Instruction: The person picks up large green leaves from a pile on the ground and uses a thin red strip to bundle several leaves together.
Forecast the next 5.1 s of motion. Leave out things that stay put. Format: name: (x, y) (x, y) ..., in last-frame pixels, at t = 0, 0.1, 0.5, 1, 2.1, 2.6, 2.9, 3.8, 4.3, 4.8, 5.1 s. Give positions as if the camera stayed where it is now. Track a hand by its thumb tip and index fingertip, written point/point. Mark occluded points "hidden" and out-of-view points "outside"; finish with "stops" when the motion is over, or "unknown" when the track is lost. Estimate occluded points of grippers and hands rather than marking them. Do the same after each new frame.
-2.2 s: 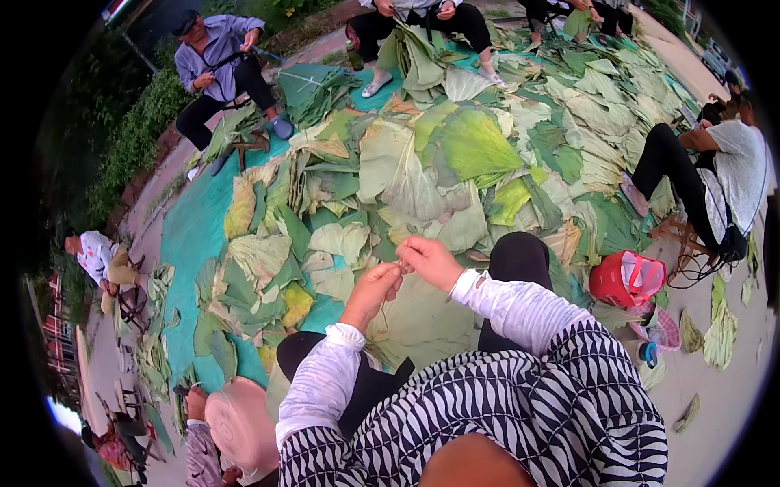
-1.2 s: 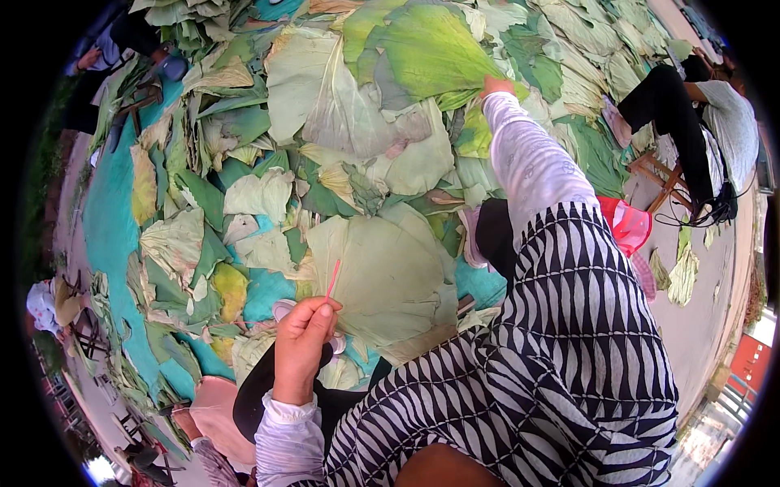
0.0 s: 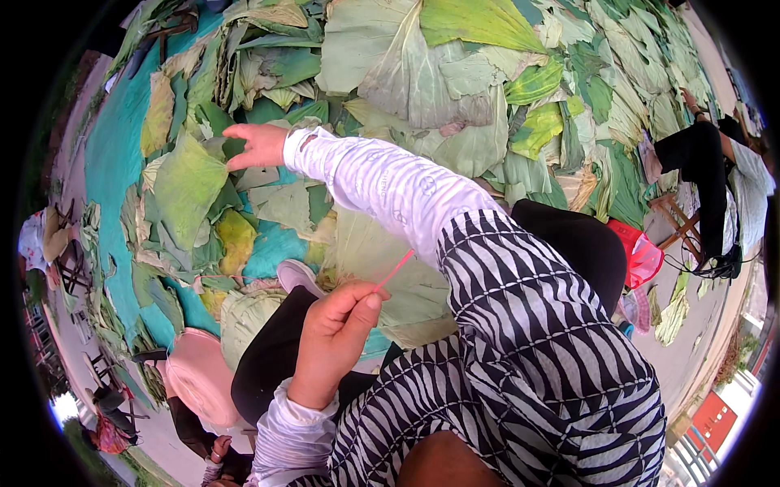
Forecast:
pink needle with red string: (396, 269) (404, 274) (410, 272) (436, 263) (388, 188) (378, 181) (375, 174) (381, 173) (375, 207) (374, 232) (371, 227)
gray-green creased lotus leaf: (408, 80) (408, 80) (421, 81) (269, 182) (275, 184) stops
dark green lotus leaf with pale underside: hidden hidden hidden hidden (298, 176) (374, 230) (367, 212) (389, 231) (395, 301) (393, 337) (404, 302)
left hand: (376, 297)/(383, 295) (377, 299)/(385, 297) (384, 300)/(391, 300) (408, 291)/(413, 292) (374, 229)/(383, 224) (366, 215)/(372, 207) (368, 209)/(374, 203) (367, 209)/(373, 210) (370, 239)/(370, 214) (371, 285)/(366, 271) (370, 263)/(362, 241)
right hand: (237, 153)/(233, 129) (290, 114)/(283, 90) (454, 81)/(447, 75) (239, 139)/(231, 117) (392, 93)/(389, 73) (408, 123)/(395, 124) (403, 125)/(384, 122) (376, 187)/(370, 188) (378, 192)/(377, 196) (373, 177)/(377, 184) (364, 184)/(368, 189)

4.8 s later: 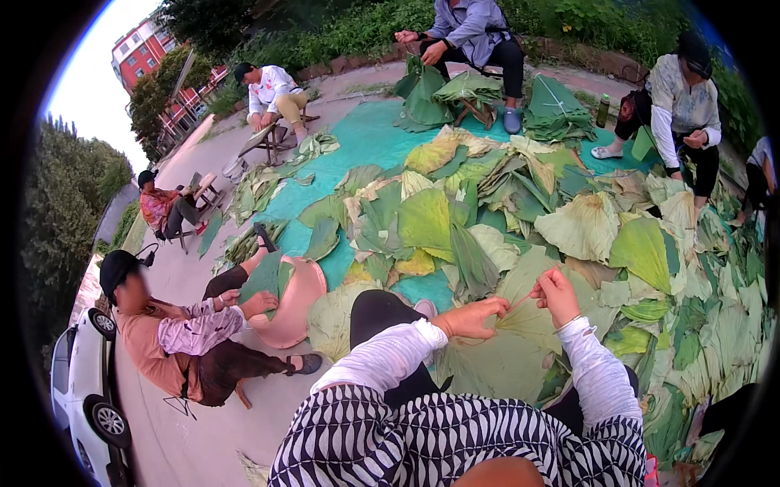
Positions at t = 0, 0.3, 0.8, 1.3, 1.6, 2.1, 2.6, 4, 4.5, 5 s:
pink needle with red string: (522, 298) (519, 300) (516, 307) (530, 296) (551, 286) hidden hidden (550, 273) (551, 271) (555, 279)
dark green lotus leaf with pale underside: (481, 353) (497, 352) (508, 350) (500, 358) stops
left hand: (493, 326)/(500, 315) (496, 323)/(503, 309) (470, 345)/(475, 345) (514, 311)/(519, 307) (543, 287)/(543, 298) (548, 285)/(549, 293) (548, 285)/(546, 292) (546, 272)/(545, 280) (547, 274)/(548, 282) (550, 282)/(553, 289)
right hand: (542, 273)/(541, 278) (537, 272)/(536, 276) (534, 278)/(533, 282) (543, 275)/(541, 279) (557, 272)/(552, 273) (539, 271)/(530, 270) (543, 267)/(534, 270) (562, 260)/(555, 256) (570, 254)/(563, 254) (574, 258)/(569, 254)

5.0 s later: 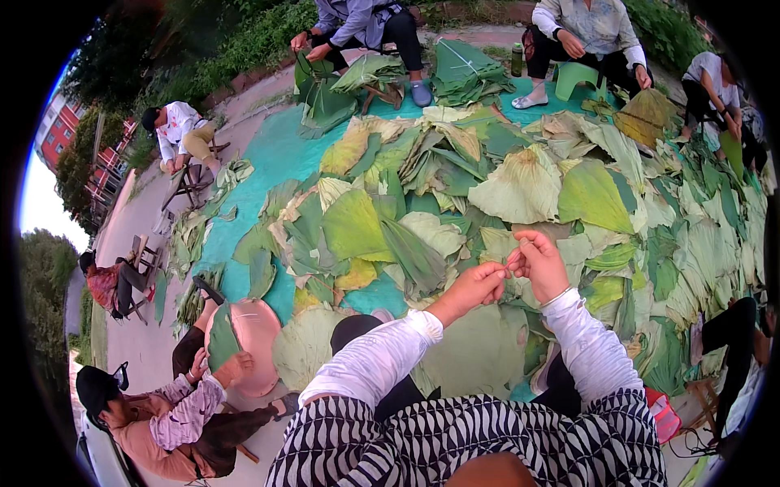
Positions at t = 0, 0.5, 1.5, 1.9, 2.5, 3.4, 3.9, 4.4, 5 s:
pink needle with red string: (508, 264) (492, 260) (494, 283) (408, 262) (359, 231) (368, 223) (372, 223) (379, 227) (440, 236)
stack of pale folded lotus leaves: hidden hidden hidden hidden (456, 174) (456, 174) (459, 170) (457, 153) (551, 127)
left hand: (503, 269)/(508, 275) (487, 266)/(494, 271) (479, 295)/(485, 301) (403, 273)/(411, 280) (368, 234)/(372, 246) (376, 225)/(380, 235) (378, 225)/(384, 235) (382, 228)/(388, 238) (427, 248)/(435, 256)
right hand: (525, 238)/(518, 234) (512, 240)/(506, 235) (555, 236)/(555, 239) (456, 220)/(458, 228) (442, 190)/(442, 207) (437, 171)/(433, 175) (445, 161)/(444, 169) (473, 152)/(472, 155) (573, 115)/(572, 107)

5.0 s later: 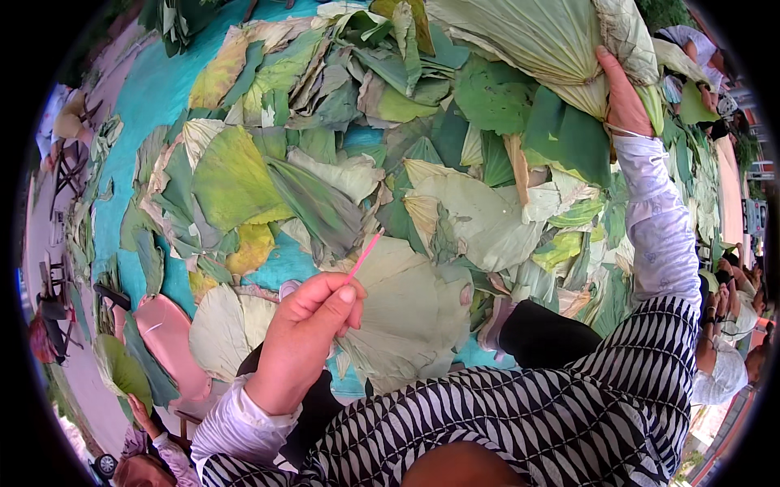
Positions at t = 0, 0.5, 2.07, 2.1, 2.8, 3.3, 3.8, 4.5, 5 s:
pink needle with red string: (366, 253) (410, 265) (455, 293) (444, 296) (463, 278) (469, 287) (452, 252) (468, 283) (424, 268)
stack of pale folded lotus leaves: (548, 49) (588, 187) hidden hidden hidden hidden hidden hidden hidden
green veined lotus leaf: hidden hidden hidden hidden (543, 200) (489, 296) (462, 289) (466, 279) (435, 282)
fan-shaped lotus leaf, pale on one side: hidden hidden (530, 169) (520, 163) (534, 146) (537, 176) stops
left hand: (346, 285)/(361, 292) (408, 295)/(415, 294) (435, 319)/(437, 318) (431, 320)/(433, 319) (442, 300)/(444, 299) (447, 307)/(451, 303) (436, 275)/(439, 274) (444, 302)/(444, 301) (410, 290)/(415, 291)
right hand: (602, 50)/(591, 33) (554, 253)/(560, 228) (556, 209)/(540, 189) (554, 221)/(535, 204) (565, 184)/(560, 176) (554, 237)/(541, 223) (511, 237)/(494, 216) (486, 246)/(486, 236) (487, 220)/(469, 206)

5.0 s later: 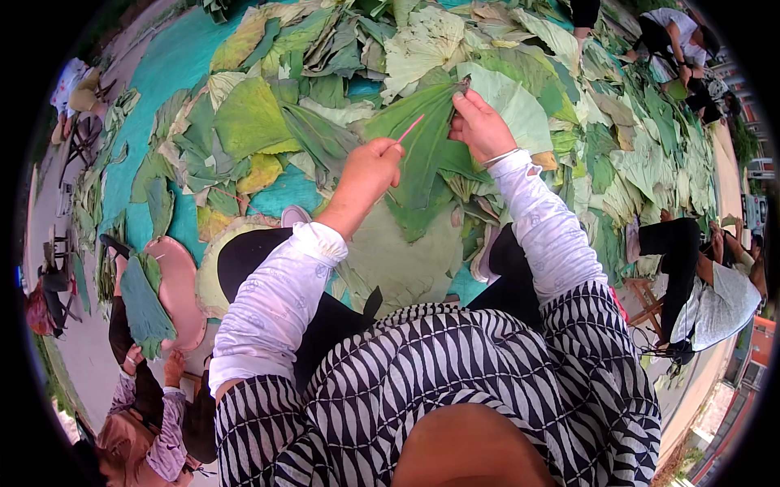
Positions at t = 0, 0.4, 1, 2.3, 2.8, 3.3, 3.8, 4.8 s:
pink needle with red string: (409, 129) (421, 129) (410, 129) (389, 119) (409, 115) (416, 116) (419, 99) (443, 111)
green veined lotus leaf: (420, 152) (435, 157) (423, 173) (414, 165) (402, 150) (381, 137) (357, 147) (392, 125)
fan-shaped lotus leaf, pale on one side: (512, 107) (512, 107) (512, 107) (495, 111) (463, 146) (464, 130) (440, 151) (433, 117)
dry orange-brown lotus leaf: (544, 161) (544, 161) (544, 161) (544, 161) (495, 184) (446, 223) stops
left hand: (398, 145)/(403, 153) (409, 144)/(413, 151) (406, 142)/(412, 148) (376, 143)/(381, 156) (395, 139)/(402, 147) (402, 134)/(410, 141) (402, 125)/(407, 122) (427, 131)/(433, 138)
right hand: (456, 94)/(444, 92) (448, 110)/(437, 100) (434, 126)/(424, 103) (469, 153)/(462, 144) (483, 115)/(476, 100) (494, 103)/(487, 101) (452, 116)/(442, 99) (468, 105)/(464, 84)

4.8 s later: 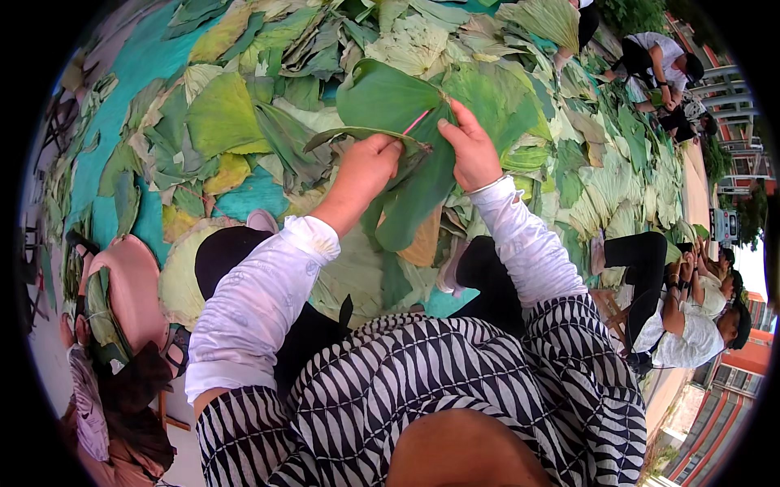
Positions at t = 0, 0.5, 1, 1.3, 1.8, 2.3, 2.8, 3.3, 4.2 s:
pink needle with red string: (416, 123) (411, 130) (299, 86) (280, 94) (282, 97) (310, 108) (384, 129) (405, 134) (403, 142)
green veined lotus leaf: (363, 135) (390, 173) (318, 137) (299, 148) (300, 148) (311, 154) (361, 166) (383, 182) (364, 145)
fan-shaped lotus leaf, pale on one side: (402, 128) (395, 147) (360, 151) (334, 159) (339, 162) (359, 162) (389, 181) (402, 207) (405, 211)
dry orange-brown lotus leaf: (423, 240) (423, 240) (415, 211) (411, 200) (355, 127) (285, 45) stops
smooth green folded lotus leaf: (420, 146) (420, 146) (420, 146) (420, 146) (420, 146) (412, 154) (414, 104) (370, 117) (360, 119)
left hand: (398, 143)/(404, 150) (387, 137)/(393, 145) (288, 125)/(296, 127) (280, 128)/(289, 129) (285, 130)/(294, 133) (306, 140)/(310, 150) (361, 150)/(365, 160) (381, 156)/(386, 162) (387, 157)/(391, 167)
right hand: (441, 119)/(438, 97) (434, 122)/(420, 104) (427, 217)/(435, 214) (429, 190)/(435, 186) (390, 76)/(388, 77) (455, 177)/(455, 181) (465, 112)/(465, 102) (437, 114)/(426, 102) (417, 148)/(411, 122)

